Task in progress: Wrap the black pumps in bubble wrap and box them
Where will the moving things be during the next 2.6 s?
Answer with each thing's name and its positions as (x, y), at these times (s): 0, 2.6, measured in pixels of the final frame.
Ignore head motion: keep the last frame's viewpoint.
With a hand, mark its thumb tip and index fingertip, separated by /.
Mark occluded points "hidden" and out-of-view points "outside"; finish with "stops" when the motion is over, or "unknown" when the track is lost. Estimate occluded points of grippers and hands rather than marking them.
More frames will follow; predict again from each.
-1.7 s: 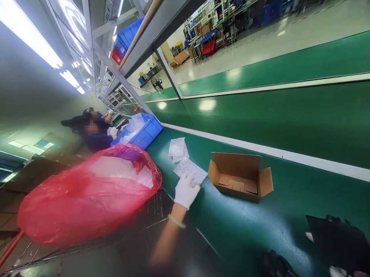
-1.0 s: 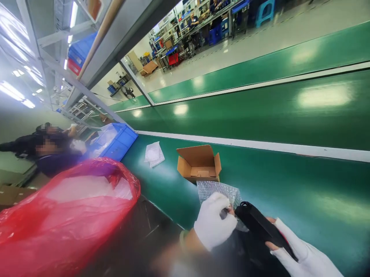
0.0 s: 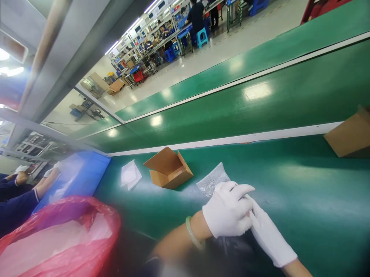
bubble wrap bag: (214, 181) (240, 245)
left hand: (246, 215)/(246, 210) (236, 269)/(231, 249)
right hand: (243, 205)/(240, 195) (252, 267)/(251, 242)

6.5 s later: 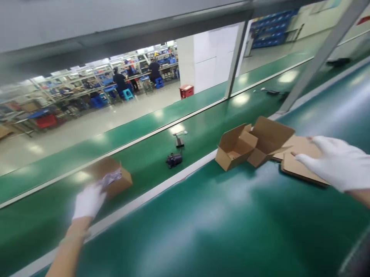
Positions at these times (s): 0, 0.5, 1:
bubble wrap bag: (112, 178) (88, 193) (88, 193)
small cardboard box: (110, 178) (88, 192) (88, 192)
left hand: (105, 190)/(105, 182) (105, 237)/(102, 232) outside/(136, 231)

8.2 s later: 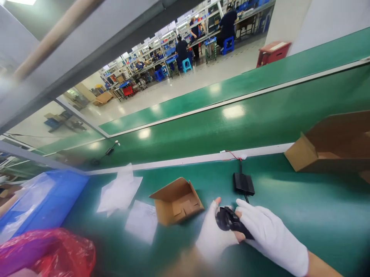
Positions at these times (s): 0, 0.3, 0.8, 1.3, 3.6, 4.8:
bubble wrap bag: (142, 221) (142, 221) (142, 221) (142, 221) (174, 254) (230, 212)
black pump with cable: (230, 220) (227, 240) (214, 236) (204, 229) (218, 246) (226, 253)
left hand: (245, 233)/(222, 197) (237, 266)/(215, 212) (219, 272)/(204, 223) (268, 245)/(246, 219) (181, 270)/outside (232, 256)/(224, 242)
right hand: (241, 224)/(237, 213) (253, 223)/(242, 222) (274, 212)/(269, 211) (270, 227)/(256, 214) (225, 260)/(216, 236) unknown

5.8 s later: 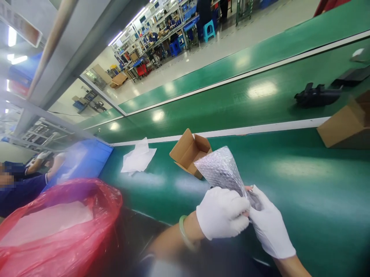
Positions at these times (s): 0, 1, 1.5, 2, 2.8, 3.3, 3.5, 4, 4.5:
small cardboard box: (190, 153) (190, 153) (190, 153) (190, 153) (190, 153) (183, 142) (181, 141) (178, 138) (182, 131)
bubble wrap bag: (223, 172) (238, 187) (235, 184) (230, 181) (170, 140) (190, 141) (186, 144) (184, 148) (185, 138)
black pump with cable: (244, 212) (232, 202) (229, 215) (229, 218) (184, 149) hidden hidden hidden hidden
left hand: (245, 212)/(241, 212) (237, 202)/(230, 201) (220, 214)/(211, 208) (242, 243)/(228, 206) (191, 153)/(183, 143) (190, 153)/(186, 155) (190, 156)/(188, 155) (188, 158)/(178, 151) unknown
right hand: (239, 199)/(241, 187) (244, 216)/(237, 216) (253, 202)/(248, 198) (253, 202)/(251, 195) (184, 135)/(177, 138) (208, 132)/(201, 135) (201, 136)/(192, 136) (193, 145)/(185, 146) (191, 148)/(194, 141)

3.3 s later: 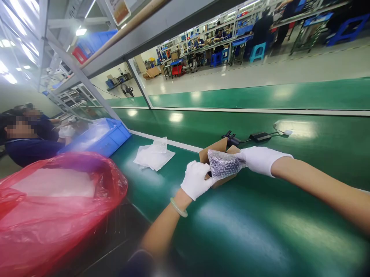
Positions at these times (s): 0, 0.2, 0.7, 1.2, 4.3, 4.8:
small cardboard box: (220, 163) (218, 161) (216, 157) (222, 151) (225, 111) (225, 111)
bubble wrap bag: (224, 164) (219, 165) (213, 165) (232, 156) (225, 113) (225, 113)
flat cardboard box blank: hidden hidden hidden hidden (239, 198) (331, 264)
left hand: (219, 176)/(212, 176) (217, 179)/(214, 177) (215, 180)/(205, 168) unknown
right hand: (246, 161)/(234, 160) (237, 162)/(225, 157) (221, 167)/(211, 164) (221, 171)/(226, 164) (280, 188)/(262, 175) (301, 197)/(320, 210)

